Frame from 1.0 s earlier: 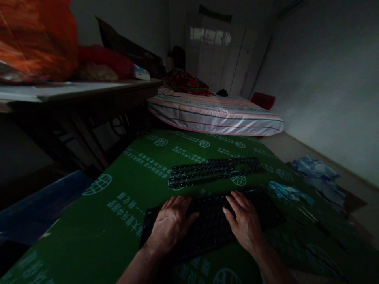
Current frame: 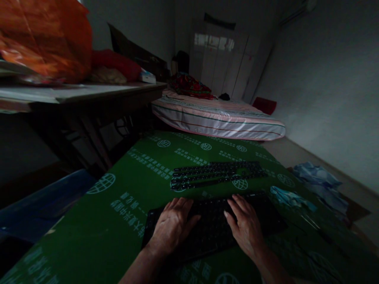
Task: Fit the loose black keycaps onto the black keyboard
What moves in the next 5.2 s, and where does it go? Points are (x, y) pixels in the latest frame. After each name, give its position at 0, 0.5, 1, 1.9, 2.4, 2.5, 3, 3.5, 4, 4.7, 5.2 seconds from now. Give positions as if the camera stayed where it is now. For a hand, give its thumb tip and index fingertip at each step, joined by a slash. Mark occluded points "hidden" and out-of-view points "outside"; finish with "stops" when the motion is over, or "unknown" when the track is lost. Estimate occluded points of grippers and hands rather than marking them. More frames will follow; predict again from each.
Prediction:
black keycap: hidden hidden hidden (212, 165) (212, 163) (211, 161) (210, 209) (208, 213) stops
right hand: (228, 213)/(227, 201) (229, 202)/(228, 194) (215, 161)/(213, 161) (211, 165)/(210, 164) (210, 164)/(210, 163) (210, 165)/(209, 163) (212, 213)/(209, 210) (210, 216)/(208, 214) stops

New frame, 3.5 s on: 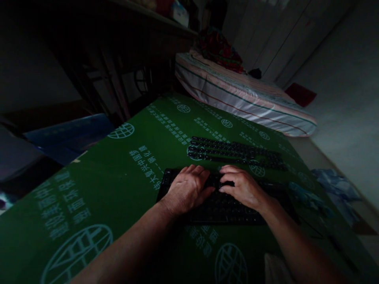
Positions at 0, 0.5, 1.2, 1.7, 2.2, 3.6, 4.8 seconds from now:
right hand: (221, 189)/(220, 186) (220, 188)/(219, 186) (220, 189)/(220, 187) (221, 188)/(218, 186) (221, 189)/(220, 187) (218, 198)/(217, 184) (221, 196)/(219, 186)

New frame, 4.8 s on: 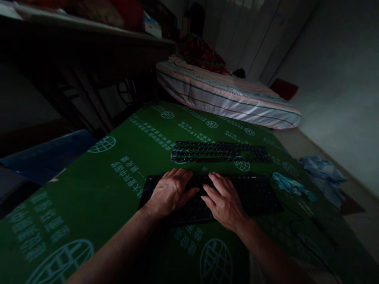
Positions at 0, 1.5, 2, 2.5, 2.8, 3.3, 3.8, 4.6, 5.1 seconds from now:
black keycap: hidden hidden (218, 144) (217, 143) (217, 141) (212, 178) (210, 187) stops
right hand: (205, 197)/(203, 188) (221, 142)/(218, 142) (217, 144)/(216, 143) (217, 144)/(215, 143) (217, 143)/(216, 141) (213, 182)/(211, 179) (211, 191)/(209, 187) stops

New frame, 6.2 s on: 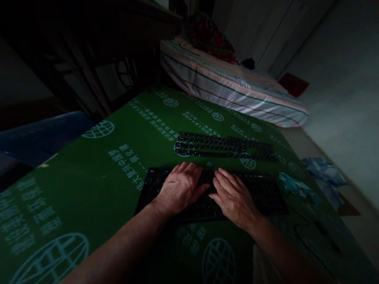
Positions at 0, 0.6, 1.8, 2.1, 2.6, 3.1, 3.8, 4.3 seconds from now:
left hand: (208, 185)/(200, 176) (208, 185)/(201, 175) (207, 183)/(200, 173) (207, 181)/(200, 171) (206, 180)/(199, 169) (203, 183)/(193, 170) (201, 182)/(191, 171) (200, 183)/(190, 171)
right hand: (212, 194)/(212, 181) (216, 192)/(213, 181) (261, 178)/(259, 174) (262, 177)/(261, 175) (259, 176)/(259, 175) (255, 178)/(256, 178) (256, 179)/(257, 180) (257, 178)/(257, 182)

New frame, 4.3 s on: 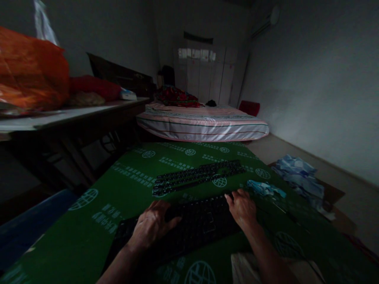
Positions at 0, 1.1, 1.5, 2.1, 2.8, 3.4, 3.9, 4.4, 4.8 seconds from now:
black keycap: hidden hidden hidden hidden (202, 167) (200, 165) (192, 212) (191, 217) (191, 217)
left hand: (178, 217)/(170, 210) (178, 220)/(171, 214) (178, 221)/(172, 215) (177, 222)/(173, 215) (177, 223)/(172, 214) (179, 222)/(173, 216) stops
right hand: (228, 195)/(232, 199) (223, 188)/(224, 189) (204, 166)/(203, 168) (206, 168)/(202, 171) (202, 167)/(200, 167) (200, 168)/(199, 167) (194, 213)/(190, 214) (194, 218)/(190, 221) (193, 218)/(189, 221)

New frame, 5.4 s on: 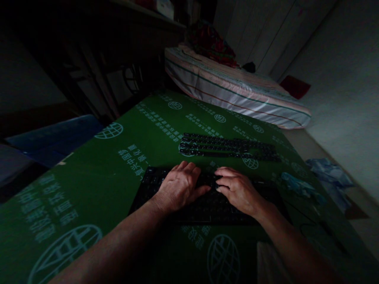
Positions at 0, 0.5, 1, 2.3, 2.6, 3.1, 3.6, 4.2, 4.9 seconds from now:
left hand: (209, 188)/(199, 176) (209, 188)/(198, 177) (209, 187)/(198, 177) (209, 187)/(198, 176) (209, 186)/(197, 177) (208, 184)/(205, 174) (211, 183)/(208, 173) stops
right hand: (218, 186)/(214, 189) (217, 192)/(213, 184) (216, 196)/(213, 185) (219, 195)/(217, 188) (218, 196)/(217, 187) (217, 195)/(216, 187) (237, 164)/(232, 161) (236, 141)/(233, 140) (235, 135)/(232, 134)

